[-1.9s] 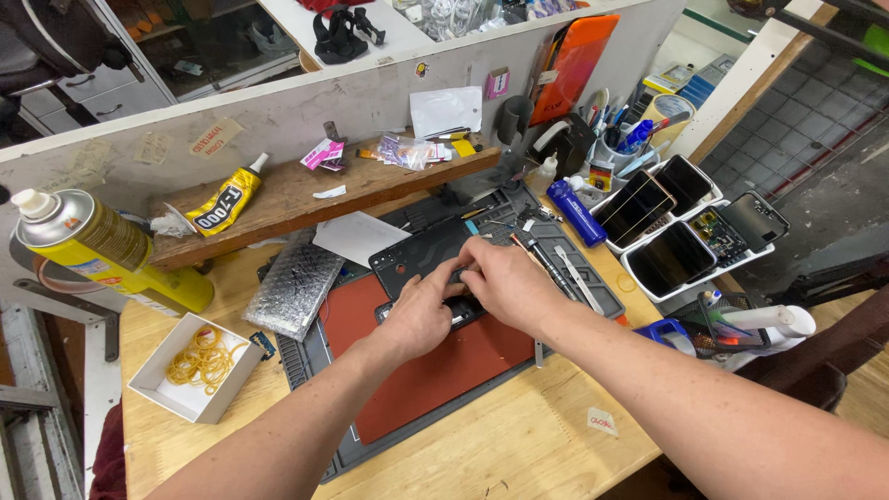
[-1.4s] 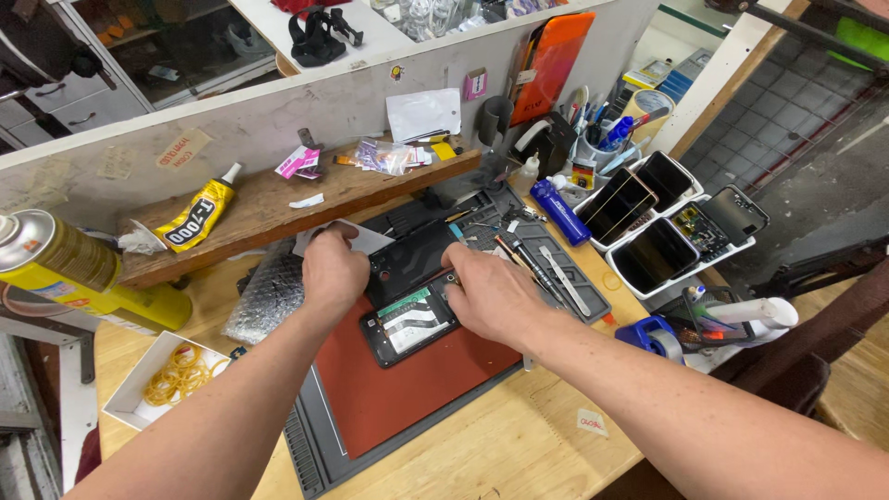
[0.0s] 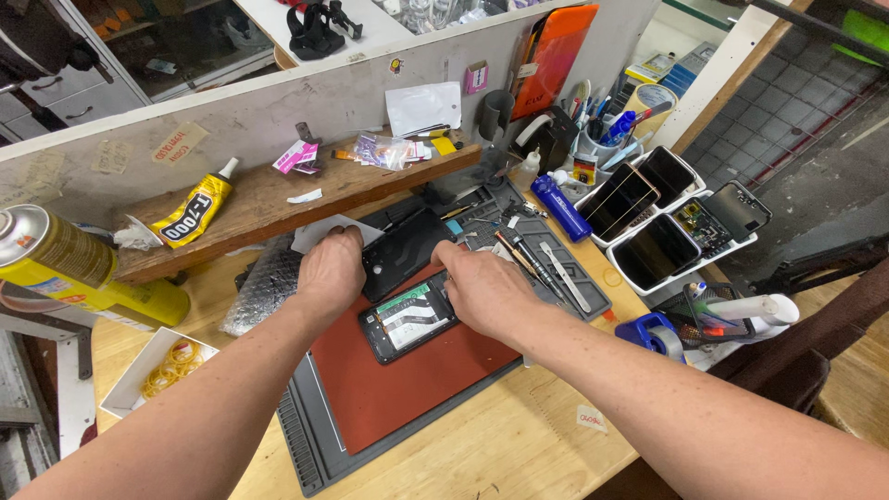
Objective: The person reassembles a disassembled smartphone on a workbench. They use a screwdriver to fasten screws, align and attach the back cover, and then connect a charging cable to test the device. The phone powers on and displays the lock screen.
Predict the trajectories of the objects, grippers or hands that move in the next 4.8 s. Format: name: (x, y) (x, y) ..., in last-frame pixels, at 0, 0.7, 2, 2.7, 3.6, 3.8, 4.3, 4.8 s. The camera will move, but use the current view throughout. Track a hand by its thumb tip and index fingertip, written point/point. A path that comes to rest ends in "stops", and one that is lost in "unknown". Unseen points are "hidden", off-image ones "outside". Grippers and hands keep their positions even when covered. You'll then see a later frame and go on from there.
small brass screwdriver: hidden hidden (470, 301) (482, 261) hidden hidden hidden hidden
left hand: (344, 262)/(350, 251) (391, 291)/(385, 276) (426, 323)/(430, 316) (425, 316)/(460, 256) (429, 335)/(427, 284) (431, 337)/(416, 281) stops
right hand: (450, 278)/(443, 262) (451, 279)/(447, 260) (473, 292)/(470, 275) (479, 275)/(474, 257) (463, 315)/(458, 298) (458, 304)/(461, 292) (460, 298)/(455, 276) (452, 292)/(468, 278)

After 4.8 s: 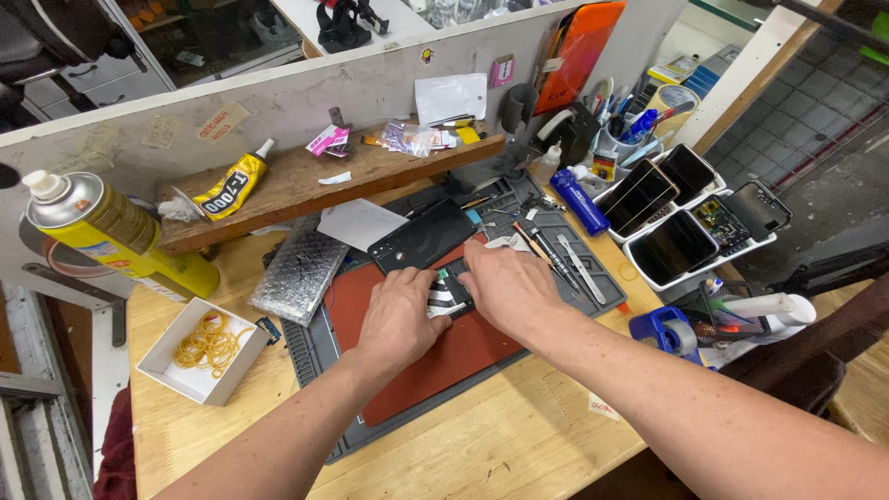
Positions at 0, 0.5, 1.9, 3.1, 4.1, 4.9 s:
opened black smartphone: (439, 294) (440, 293) (451, 314) (448, 317) (435, 320) (435, 320)
small brass screwdriver: hidden hidden (589, 301) (606, 229) (490, 258) (469, 287)
left hand: (447, 324)/(435, 274) (448, 326)/(437, 279) (439, 352)/(435, 306) (438, 354)/(430, 296) (449, 271)/(452, 272) (429, 318)/(428, 321)
right hand: (468, 280)/(483, 267) (465, 277)/(482, 265) (589, 266)/(595, 268) (614, 210)/(618, 209) (501, 242)/(496, 236) (462, 273)/(470, 258)

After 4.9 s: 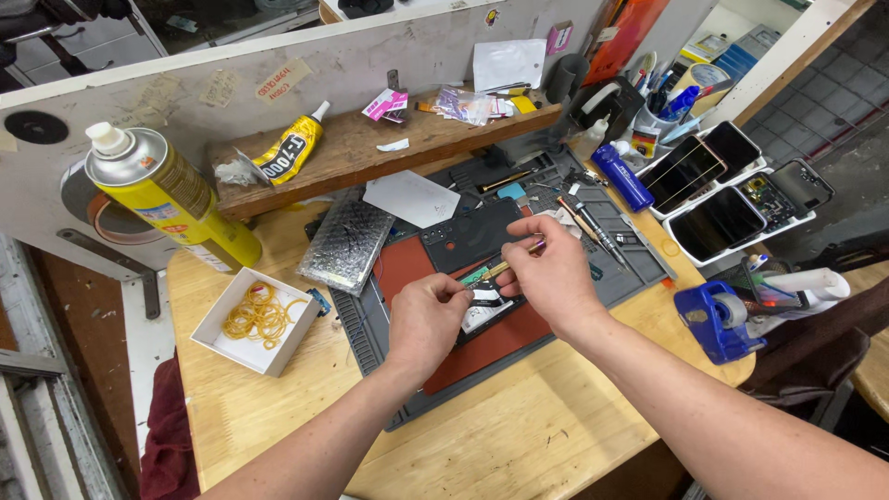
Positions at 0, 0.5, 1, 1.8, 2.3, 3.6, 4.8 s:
small brass screwdriver: (510, 262) (514, 262) (517, 263) (544, 263) (550, 263) (541, 252) (534, 242)
left hand: (469, 293)/(465, 297) (475, 293)/(470, 297) (486, 300)/(482, 303) (507, 299)/(501, 304) (509, 302)/(503, 309) (495, 290)/(515, 270) (505, 315)/(471, 263)
right hand: (505, 248)/(510, 234) (513, 249)/(515, 234) (512, 249)/(505, 230) (544, 248)/(533, 231) (552, 252)/(545, 233) (548, 242)/(538, 225) (534, 250)/(538, 239)

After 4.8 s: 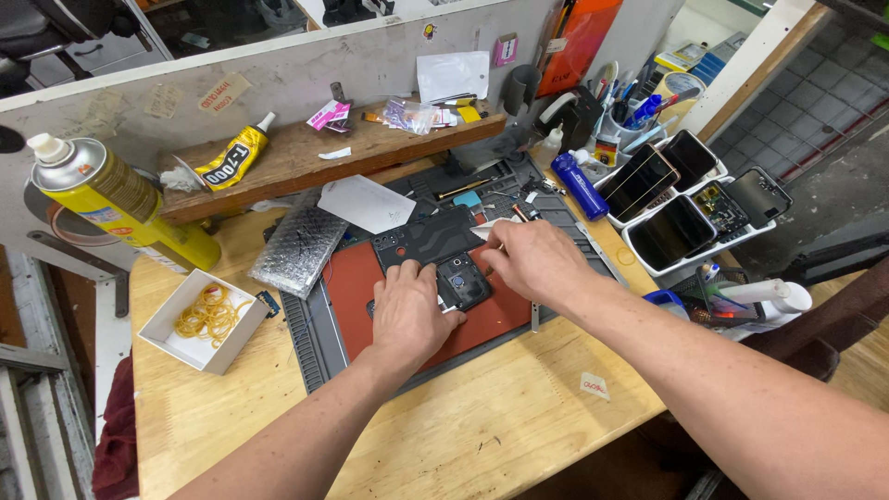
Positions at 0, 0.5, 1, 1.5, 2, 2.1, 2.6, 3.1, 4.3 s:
small brass screwdriver: (493, 249) (492, 261) (492, 245) (487, 248) (501, 233) (503, 231) (501, 238) hidden hidden
left hand: (464, 321)/(432, 268) (458, 317)/(467, 280) (461, 318)/(471, 280) (457, 318)/(470, 279) (458, 315)/(473, 272) (458, 315)/(473, 272) (458, 317)/(473, 272) (451, 316)/(465, 280) (450, 326)/(468, 283)
right hand: (491, 256)/(498, 246) (489, 255)/(492, 246) (488, 254)/(493, 242) (480, 256)/(482, 235) (493, 235)/(494, 217) (494, 235)/(495, 219) (495, 239)/(496, 221) (468, 254)/(465, 241) (481, 239)/(485, 231)

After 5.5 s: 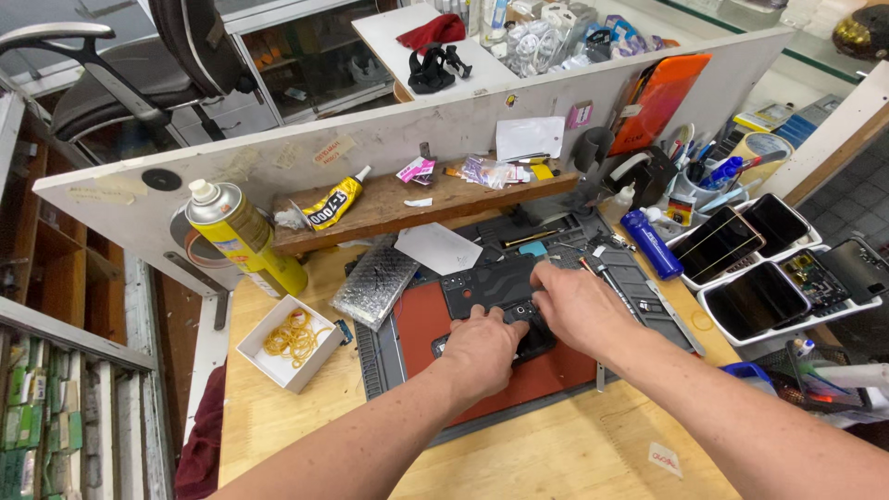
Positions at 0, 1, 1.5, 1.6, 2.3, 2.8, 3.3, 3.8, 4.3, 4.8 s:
small brass screwdriver: hidden (561, 291) (565, 291) (573, 286) (656, 226) (582, 266) (595, 249) (564, 279) (567, 281) (572, 282)
left hand: (499, 369)/(518, 338) (504, 372)/(526, 323) (504, 372)/(527, 323) (503, 370)/(527, 322) (501, 373)/(524, 326) (547, 274)/(543, 285) (464, 299)/(468, 320) (428, 340)/(402, 331) (501, 379)/(472, 319) (492, 382)/(472, 334)
right hand: (536, 302)/(538, 288) (559, 296)/(552, 275) (564, 294)/(557, 271) (569, 286)/(569, 266) (681, 225)/(694, 213) (596, 258)/(599, 236) (589, 242)/(609, 220) (552, 276)/(560, 259) (555, 282)/(560, 265) (558, 283)/(562, 264)

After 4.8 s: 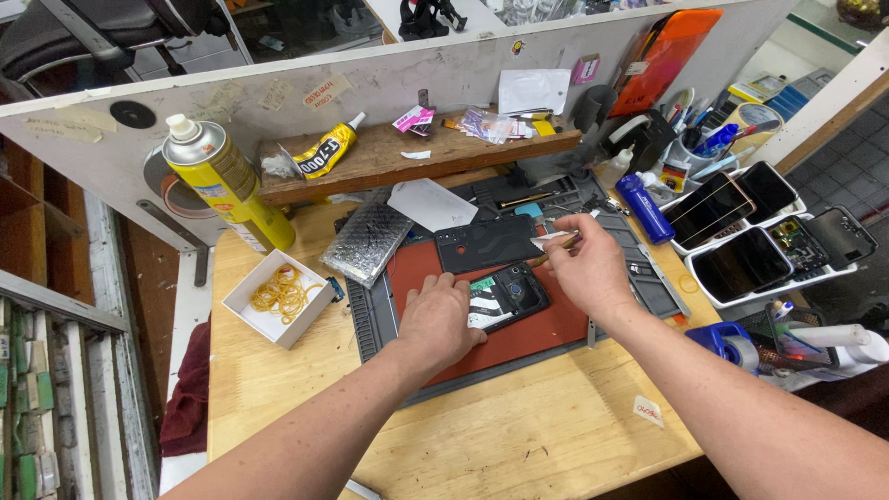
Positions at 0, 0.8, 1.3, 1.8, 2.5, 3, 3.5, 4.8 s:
black phone back cover: (488, 243) (492, 240) (475, 192) (481, 245) (485, 244) (485, 247) (452, 199) (457, 194)
white paper sheet: (431, 204) (431, 204) (431, 204) (431, 204) (450, 184) (465, 183) stops
left hand: (482, 341)/(463, 295) (458, 274)/(443, 227) (433, 218)/(418, 207) (437, 240)/(438, 237) (427, 223)/(438, 191) (450, 253)/(450, 215) (405, 191)/(401, 181) (441, 239)/(447, 237)
right hand: (550, 246)/(555, 228) (520, 251)/(526, 240) (519, 254)/(525, 247) (525, 256)/(531, 242) (521, 258)/(519, 244) (520, 261)/(520, 248) (518, 259)/(515, 246) (545, 270)/(546, 254)

